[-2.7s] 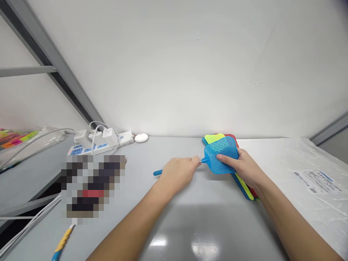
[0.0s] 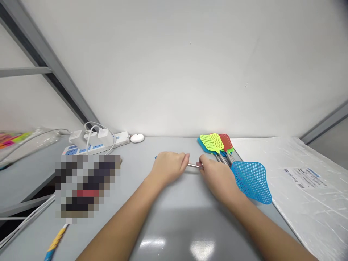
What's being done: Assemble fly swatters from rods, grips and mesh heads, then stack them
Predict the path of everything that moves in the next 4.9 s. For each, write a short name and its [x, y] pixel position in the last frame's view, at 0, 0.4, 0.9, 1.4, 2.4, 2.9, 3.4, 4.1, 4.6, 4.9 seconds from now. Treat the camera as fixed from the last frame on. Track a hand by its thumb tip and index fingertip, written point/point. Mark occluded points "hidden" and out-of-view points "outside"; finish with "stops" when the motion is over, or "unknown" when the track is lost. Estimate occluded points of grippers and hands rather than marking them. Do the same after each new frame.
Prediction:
blue telescopic fly swatter: [250, 181] [252, 171] [261, 175] [282, 168] [321, 194] [311, 180] [305, 189] [314, 153] [311, 160] [314, 154]
left hand: [186, 155]/[179, 165] [189, 158]/[181, 166] [188, 157]/[180, 165] [191, 158]/[184, 167] [196, 162]/[189, 171] [170, 145]/[164, 157] [189, 156]/[182, 163] [191, 156]/[185, 163] [183, 149]/[179, 151] [179, 146]/[173, 150]
right hand: [202, 165]/[203, 166] [203, 162]/[207, 169] [202, 161]/[209, 168] [206, 160]/[212, 168] [198, 168]/[202, 176] [200, 162]/[208, 167] [196, 167]/[203, 172] [202, 159]/[205, 160] [210, 153]/[211, 154] [217, 149]/[216, 152]

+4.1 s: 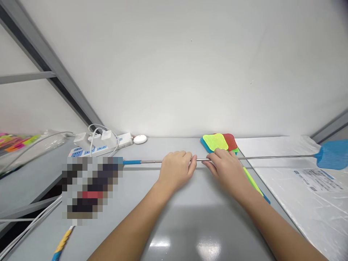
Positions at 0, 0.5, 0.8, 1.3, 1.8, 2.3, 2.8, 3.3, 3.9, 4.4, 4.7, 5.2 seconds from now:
blue telescopic fly swatter: [332, 155] [328, 163] [332, 157] [254, 159] [272, 149] [269, 149] [340, 169] [329, 176] [322, 193] [318, 186] [323, 187] [322, 198]
left hand: [194, 157]/[188, 164] [186, 150]/[183, 152] [181, 147]/[176, 151] [199, 158]/[193, 159] [167, 143]/[166, 153] [182, 149]/[179, 161] [183, 149]/[179, 159] [157, 139]/[157, 150] [174, 146]/[171, 160] [171, 146]/[169, 160] [178, 149]/[176, 164] [179, 149]/[176, 164]
right hand: [206, 160]/[209, 161] [214, 154]/[215, 155] [222, 150]/[220, 152] [209, 158]/[211, 158] [225, 151]/[229, 149] [215, 155]/[220, 156] [207, 160]/[206, 159] [215, 157]/[216, 160] [203, 165]/[205, 166] [207, 165]/[209, 167] [206, 167]/[209, 169] [200, 169]/[201, 166]

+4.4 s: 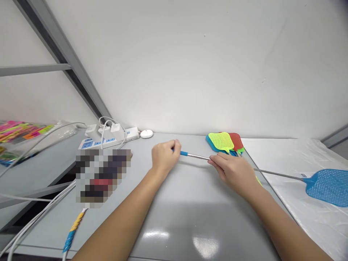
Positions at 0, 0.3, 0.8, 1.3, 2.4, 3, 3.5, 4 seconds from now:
blue telescopic fly swatter: [327, 186] [333, 188] [331, 198] [285, 167] [270, 169] [258, 176] [240, 151] [232, 152]
left hand: [177, 141]/[174, 155] [184, 144]/[182, 159] [186, 144]/[181, 158] [166, 137]/[164, 149] [172, 139]/[169, 152] [179, 141]/[174, 154] [168, 137]/[166, 151] [181, 143]/[180, 159]
right hand: [212, 161]/[214, 164] [212, 163]/[214, 166] [206, 165]/[206, 162] [217, 157]/[218, 160] [214, 160]/[215, 163] [206, 165]/[206, 162] [239, 140]/[242, 144] [229, 145]/[233, 146]

